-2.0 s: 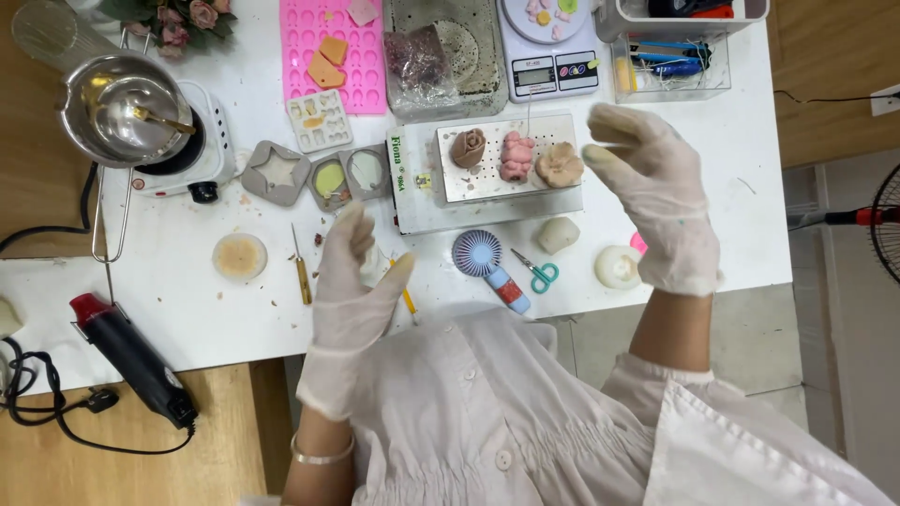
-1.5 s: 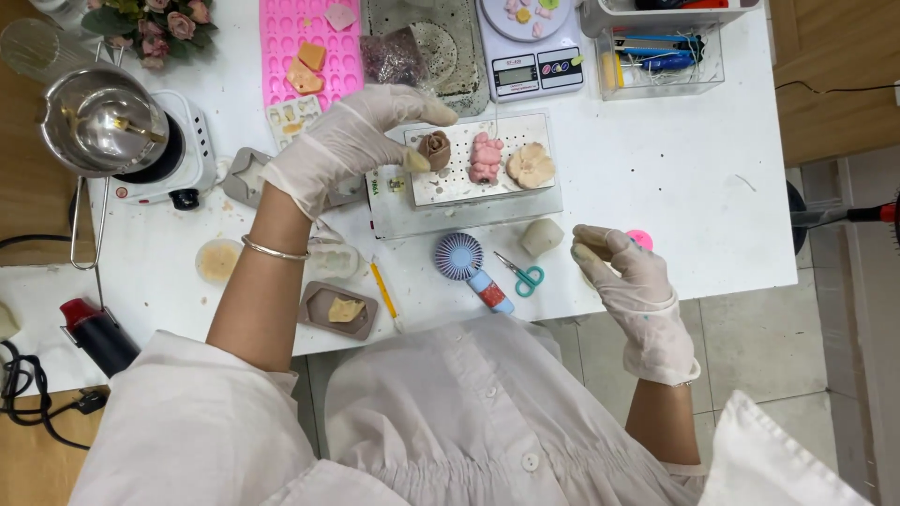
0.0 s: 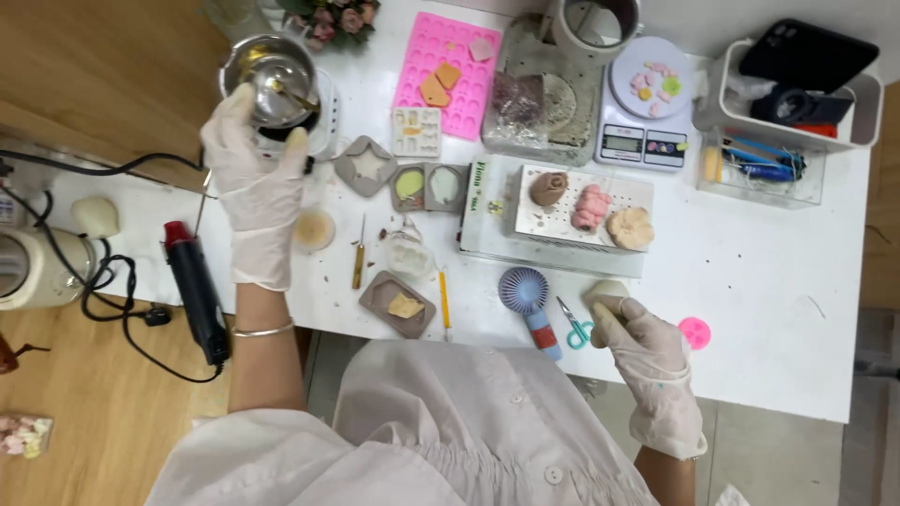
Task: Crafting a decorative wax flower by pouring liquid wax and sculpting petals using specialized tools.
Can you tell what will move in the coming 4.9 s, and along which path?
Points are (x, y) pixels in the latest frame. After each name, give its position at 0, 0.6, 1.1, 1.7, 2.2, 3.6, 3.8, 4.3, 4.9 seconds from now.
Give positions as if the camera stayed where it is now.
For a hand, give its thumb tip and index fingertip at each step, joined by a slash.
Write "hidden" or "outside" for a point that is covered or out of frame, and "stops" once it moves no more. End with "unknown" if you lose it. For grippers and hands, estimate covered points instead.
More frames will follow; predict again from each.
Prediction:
steel melting pot with wire handle: (270, 80) (277, 114) (354, 151) (428, 193) (447, 238) (464, 215) (465, 212) (417, 185) (411, 183)
small gold spoon: (292, 96) (276, 127) (344, 147) (471, 213) (480, 263) (525, 251) (574, 231) (580, 203) (577, 194)
left hand: (319, 137)/(260, 91) (281, 168)/(291, 190) (338, 246)/(341, 263) (405, 283)/(399, 289) (426, 312)/(412, 321) (449, 297)/(428, 319) (451, 286)/(438, 311) (410, 267)/(415, 277) (404, 260)/(407, 273)
right hand: (596, 314)/(591, 302) (304, 144)/(351, 116) (389, 158)/(374, 150) (530, 237)/(507, 230) (535, 274)/(508, 276) (605, 270)/(571, 272) (655, 262)/(616, 260) (663, 241)/(626, 241) (663, 230)/(625, 232)

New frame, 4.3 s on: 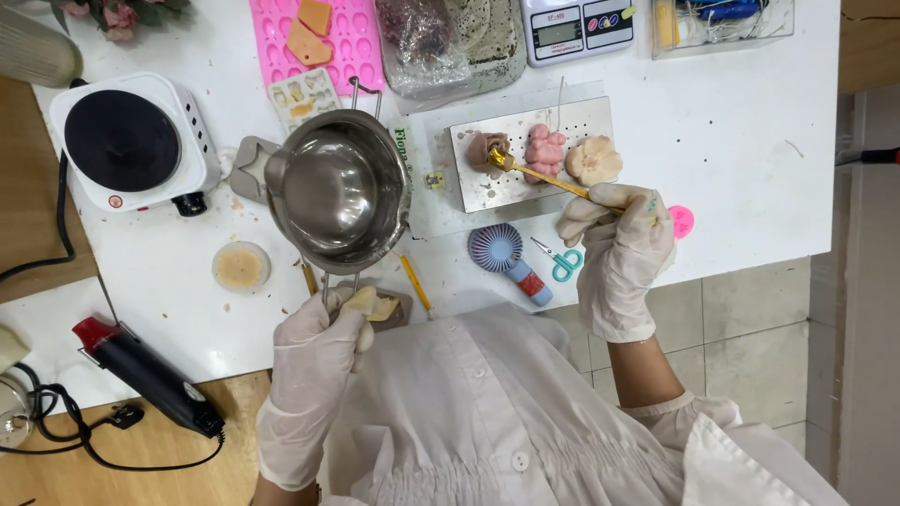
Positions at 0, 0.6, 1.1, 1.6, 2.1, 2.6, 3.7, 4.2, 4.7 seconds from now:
steel melting pot with wire handle: (337, 191) (329, 190) (324, 191) (322, 195) (326, 197) (327, 200) (308, 162) (420, 165) (379, 231)
small gold spoon: (544, 177) (541, 172) (539, 168) (539, 165) (542, 163) (551, 163) (395, 142) (489, 162) (422, 239)
left hand: (368, 298)/(377, 301) (358, 293)/(368, 300) (354, 297)/(366, 299) (351, 299)/(363, 304) (354, 300)/(364, 304) (349, 308)/(361, 305) (312, 326)/(290, 336) (385, 317)/(373, 306) (356, 325)/(325, 330)
right hand: (651, 198)/(604, 196) (650, 190)/(601, 188) (656, 184)/(604, 183) (666, 172)/(602, 179) (679, 165)/(609, 179) (691, 160)/(613, 177) (486, 190)/(455, 166) (565, 206)/(527, 180) (490, 241)/(461, 236)

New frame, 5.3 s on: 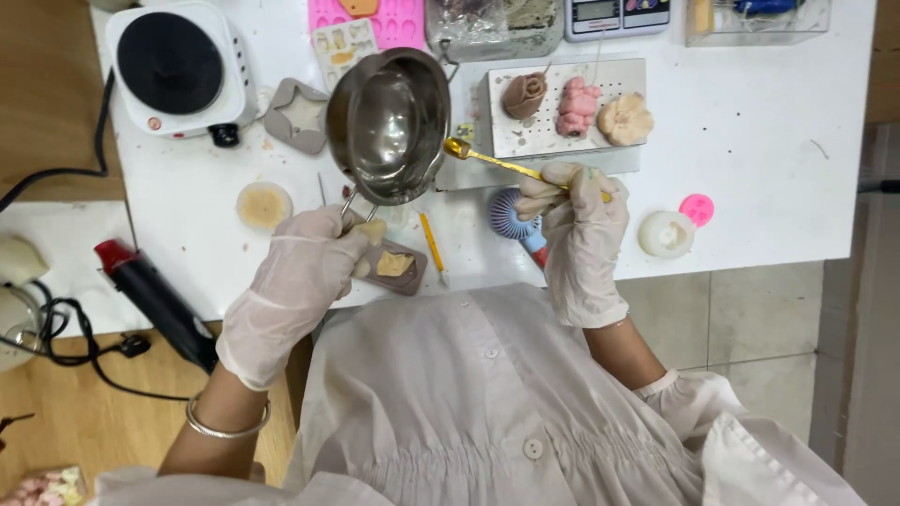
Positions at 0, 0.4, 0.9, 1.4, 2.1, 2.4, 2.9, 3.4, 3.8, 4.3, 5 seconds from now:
steel melting pot with wire handle: (390, 126) (343, 108) (331, 91) (325, 89) (320, 91) (321, 93) (323, 102) (357, 160) (215, 126) (119, 32) (154, 54)
small gold spoon: (503, 164) (565, 147) (564, 128) (563, 121) (571, 115) (576, 116) (581, 112) (404, 215) (171, 55) stops
left hand: (379, 230)/(371, 255) (351, 226)/(362, 233) (342, 211)/(348, 218) (341, 207)/(347, 217) (337, 209)/(343, 220) (338, 211)/(343, 224) (342, 217)/(349, 231) (373, 261)/(383, 277) (277, 207)/(284, 228) (178, 103)/(193, 119) (514, 188)/(449, 76)
right hand: (584, 167)/(547, 174) (647, 158)/(610, 163) (654, 133)/(615, 145) (660, 125)/(617, 139) (685, 115)/(624, 133) (696, 113)/(631, 130) (714, 139)/(643, 155) (421, 235)/(410, 213) (434, 249)/(430, 223) (438, 278)/(437, 261) (540, 282)/(548, 276)

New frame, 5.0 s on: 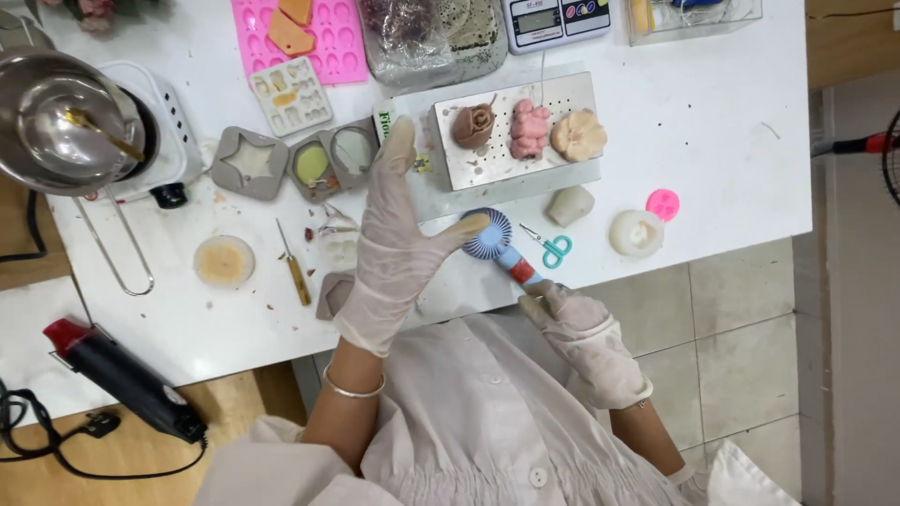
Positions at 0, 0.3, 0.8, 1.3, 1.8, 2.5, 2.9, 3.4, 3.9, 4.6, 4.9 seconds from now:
wooden-handled needle tool: (295, 270) (295, 270) (295, 270) (295, 270) (295, 270) (295, 270) (295, 270) (291, 256) (645, 230) (582, 170) (622, 179)
left hand: (487, 225)/(405, 126) (513, 176)/(442, 101) (504, 171)/(442, 110) (476, 179)/(459, 85) (479, 177)/(484, 99) (434, 215)/(384, 119) (286, 330)/(270, 319) (287, 348)/(277, 337) (477, 215)/(405, 136) (526, 156)/(485, 76) (517, 147)/(480, 79)
right hand: (526, 303)/(532, 294) (573, 265)/(582, 248) (556, 257)/(569, 245) (558, 258)/(571, 248) (560, 259)/(574, 249) (517, 269)/(518, 258) (368, 285)/(359, 269) (296, 303)/(293, 290) (649, 244)/(648, 225) (580, 173)/(578, 149) (655, 186)/(639, 173)

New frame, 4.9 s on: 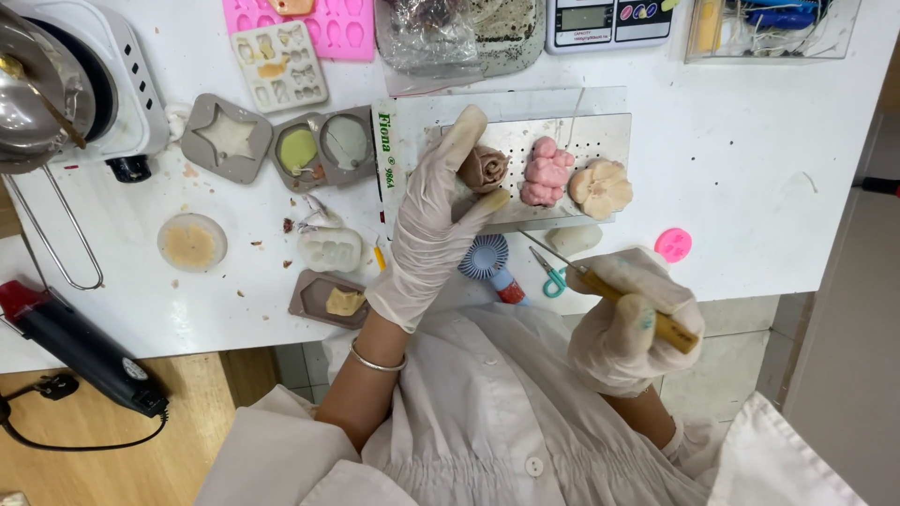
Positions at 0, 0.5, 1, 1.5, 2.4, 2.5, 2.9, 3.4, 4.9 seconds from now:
wooden-handled needle tool: (605, 287) (550, 398) (322, 424) (229, 467) (184, 481) (182, 485) (191, 496) (199, 496) (196, 488)
blue handheld fan: (489, 266) (489, 266) (489, 266) (526, 280) (590, 223) (574, 203) (536, 170) (526, 171) (615, 127)
left hand: (505, 196)/(472, 121) (483, 332)/(515, 280) (307, 350)/(328, 362) (261, 375)/(285, 385) (242, 382)/(265, 390) (241, 385)/(264, 392) (241, 391)/(269, 395) (243, 394)/(273, 395) (234, 392)/(261, 397)
right hand: (639, 304)/(626, 280) (519, 358)/(506, 347) (610, 282)/(613, 275) (510, 305)/(514, 289) (612, 249)/(650, 230) (615, 225)/(649, 201) (613, 181)/(598, 155) (588, 179)/(588, 156) (622, 140)/(637, 137)

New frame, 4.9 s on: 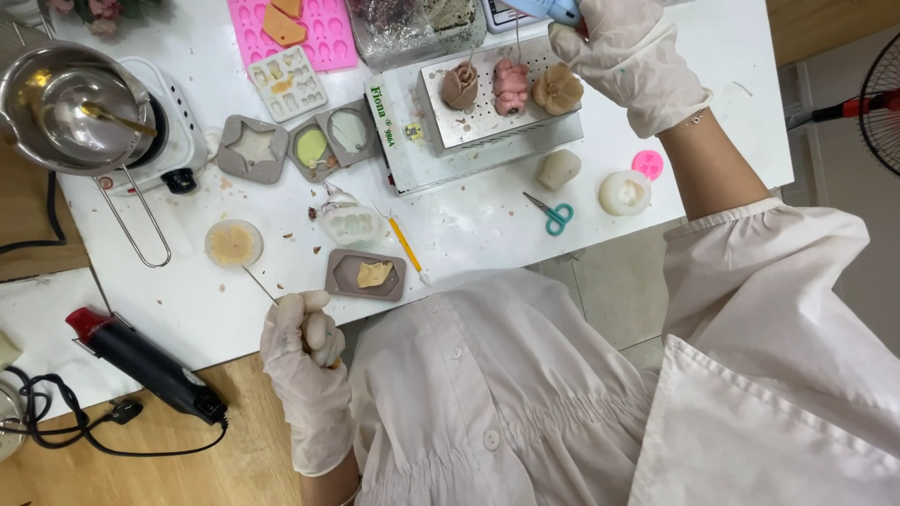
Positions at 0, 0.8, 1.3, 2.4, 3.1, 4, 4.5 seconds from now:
wooden-handled needle tool: (281, 306) (282, 289) (322, 238) (332, 224) (329, 229) stops
blue handheld fan: (551, 8) (483, 103) (461, 142) (507, 146) (476, 158) (466, 154) (463, 158)
left hand: (292, 300)/(317, 304) (298, 286)/(321, 289) (338, 240)/(360, 247) (348, 219)/(369, 229) (346, 228)/(369, 235) (342, 234)/(366, 240) (345, 234)/(369, 242)
right hand: (561, 23)/(572, 19) (501, 144)/(513, 95) (477, 172)/(497, 143) (508, 177)/(533, 150) (492, 182)/(510, 153) (487, 176)/(498, 149) (487, 177)/(496, 152)

